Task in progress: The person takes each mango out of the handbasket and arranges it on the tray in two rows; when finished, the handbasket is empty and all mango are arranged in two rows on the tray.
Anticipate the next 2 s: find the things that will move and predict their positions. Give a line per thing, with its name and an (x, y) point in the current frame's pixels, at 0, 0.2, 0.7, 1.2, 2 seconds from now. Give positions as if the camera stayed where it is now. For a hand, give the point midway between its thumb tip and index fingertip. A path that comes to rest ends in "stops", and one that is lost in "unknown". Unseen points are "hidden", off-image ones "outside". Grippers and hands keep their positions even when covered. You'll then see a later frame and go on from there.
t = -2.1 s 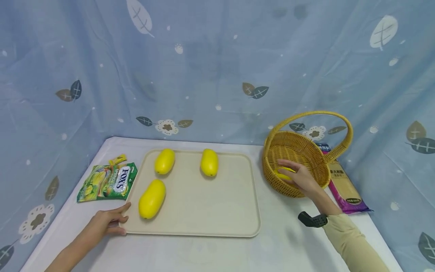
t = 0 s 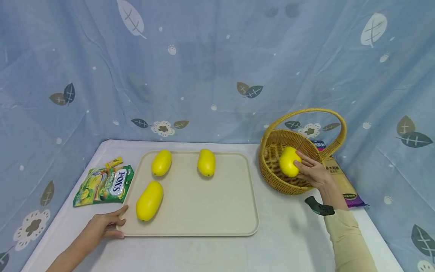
yellow mango: (290, 162) (289, 164) (279, 184) (246, 203) (213, 200)
right hand: (297, 156) (297, 160) (288, 180) (254, 201) (217, 199)

